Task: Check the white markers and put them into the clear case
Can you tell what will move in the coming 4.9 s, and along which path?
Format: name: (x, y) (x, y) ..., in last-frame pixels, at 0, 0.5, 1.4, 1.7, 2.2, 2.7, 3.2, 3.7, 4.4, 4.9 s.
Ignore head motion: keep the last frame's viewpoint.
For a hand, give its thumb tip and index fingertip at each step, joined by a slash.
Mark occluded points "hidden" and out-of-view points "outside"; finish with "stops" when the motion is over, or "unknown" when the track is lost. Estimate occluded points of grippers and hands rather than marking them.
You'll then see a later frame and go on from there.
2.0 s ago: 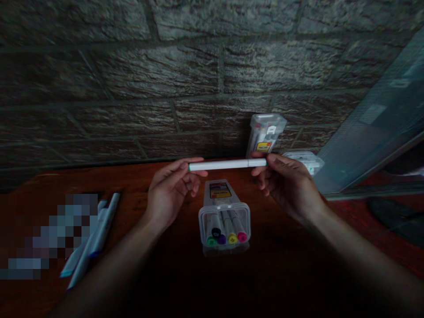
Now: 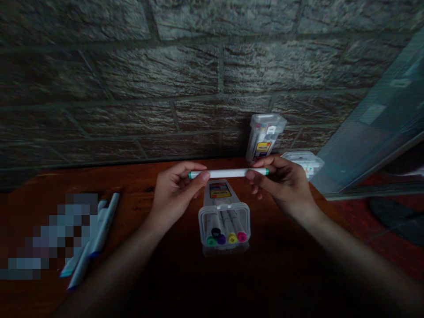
white marker with green ends: (229, 173) (228, 170) (227, 164) (227, 164) (227, 164) (228, 166) (229, 171) (230, 173) (228, 166) (228, 164)
left hand: (212, 175)/(207, 170) (205, 170)/(206, 166) (193, 164)/(202, 159) (191, 164)/(202, 158) (189, 163)/(201, 160) (205, 170)/(206, 163) (212, 175)/(210, 172) (214, 177)/(211, 175) (198, 165)/(203, 160) (194, 164)/(202, 158)
right hand: (247, 176)/(253, 169) (251, 169)/(253, 166) (263, 159)/(258, 162) (265, 158)/(256, 157) (265, 158)/(255, 155) (254, 167)/(254, 162) (250, 171)/(255, 166) (247, 176)/(253, 170) (261, 160)/(253, 160) (265, 158)/(255, 156)

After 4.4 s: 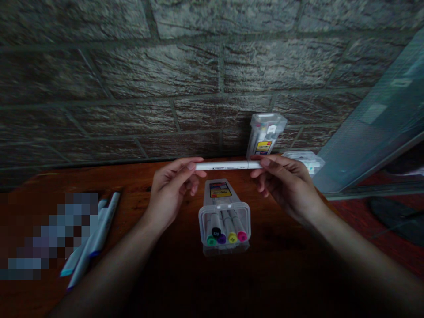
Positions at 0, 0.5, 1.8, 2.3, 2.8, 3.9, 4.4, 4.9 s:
left hand: (198, 164)/(203, 159) (194, 163)/(202, 157) (211, 173)/(208, 170) (213, 174)/(208, 173) (208, 171)/(207, 167) (195, 162)/(202, 158) stops
right hand: (261, 159)/(254, 160) (266, 157)/(255, 155) (252, 167)/(253, 162) (249, 173)/(255, 169) (251, 168)/(254, 165) (265, 157)/(256, 155) stops

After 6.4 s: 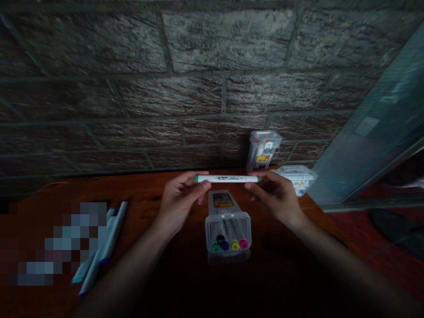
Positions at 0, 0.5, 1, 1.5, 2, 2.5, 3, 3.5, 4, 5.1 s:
white marker with green ends: (227, 178) (225, 180) (228, 173) (226, 159) (218, 165) (227, 174) (231, 178) (233, 184) (235, 186) (242, 187)
left hand: (211, 184)/(210, 174) (211, 183)/(208, 174) (220, 176)/(216, 164) (232, 160)/(232, 150) (227, 168)/(218, 159) (230, 177)/(232, 164) (230, 177)/(235, 168) (233, 182)/(240, 172) (236, 186)/(240, 173) (253, 197)/(245, 182)
right hand: (246, 186)/(248, 177) (246, 187)/(245, 179) (248, 185)/(243, 177) (227, 162)/(222, 158) (222, 167)/(220, 162) (226, 168)/(217, 162) (224, 174)/(217, 164) (227, 174)/(221, 164) (227, 175)/(220, 165) (235, 168)/(229, 157)

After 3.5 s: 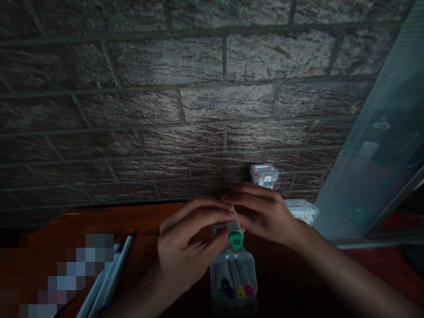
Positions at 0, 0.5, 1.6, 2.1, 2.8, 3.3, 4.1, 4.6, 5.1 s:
white marker with green ends: (234, 226) (235, 229) (240, 232) (241, 232) (238, 228) (233, 224) (231, 200) (241, 203) (238, 228)
left hand: (233, 225)/(237, 219) (236, 229)/(237, 221) (249, 243)/(240, 233) (248, 244)/(244, 238) (239, 236)/(238, 232) (236, 229)/(234, 224) (218, 212)/(219, 208) (220, 207)/(225, 197) (229, 216)/(234, 211)
right hand: (229, 215)/(223, 205) (229, 216)/(222, 207) (235, 210)/(230, 200) (235, 208)/(229, 199) (235, 206)/(226, 196) (231, 211)/(223, 201) (252, 188)/(248, 181) (250, 213)/(249, 203) (241, 237)/(232, 226)

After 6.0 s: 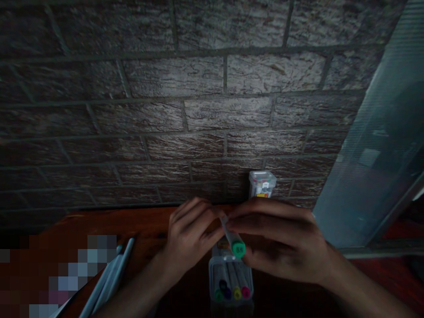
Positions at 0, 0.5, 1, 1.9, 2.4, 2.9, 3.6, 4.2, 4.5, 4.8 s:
white marker with green ends: (231, 234) (234, 240) (234, 240) (235, 234) (239, 209) (250, 218) (301, 307) (282, 315) (276, 314) (278, 316)
left hand: (227, 220)/(224, 221) (230, 223)/(234, 220) (230, 224)/(233, 220) (231, 223)/(231, 218) (225, 216)/(226, 209) (226, 221)/(231, 213) (231, 229)/(241, 231) (249, 302)/(255, 299) (247, 298)/(249, 290) (249, 299)/(249, 291)
right hand: (238, 241)/(227, 233) (239, 246)/(229, 237) (240, 244)/(230, 235) (243, 247)/(233, 233) (259, 216)/(252, 203) (284, 233)/(271, 223) outside outside outside outside

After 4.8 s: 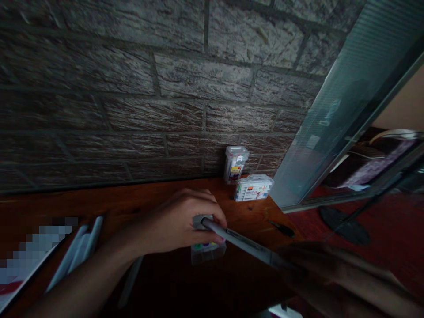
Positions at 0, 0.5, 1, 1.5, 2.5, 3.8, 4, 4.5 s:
white marker with green ends: (245, 245) (257, 246) (223, 241) (212, 241) (208, 229) stops
white marker with dark blue ends: (93, 238) (93, 238) (93, 238) (93, 238) (93, 238) (116, 232) (140, 201) (210, 201)
left hand: (225, 239)/(225, 234) (224, 226)/(228, 214) (211, 202)/(215, 204) (213, 203)/(215, 206) (208, 195)/(210, 200) (116, 233)/(120, 232) (143, 200)/(149, 200) (209, 204)/(213, 197)
right hand: (320, 295)/(291, 270) (295, 259)/(285, 253) (243, 251)/(225, 250) (217, 249)/(208, 251) (220, 238)/(214, 241) (222, 193)/(222, 200) (222, 192)/(223, 199) (222, 191)/(219, 190)

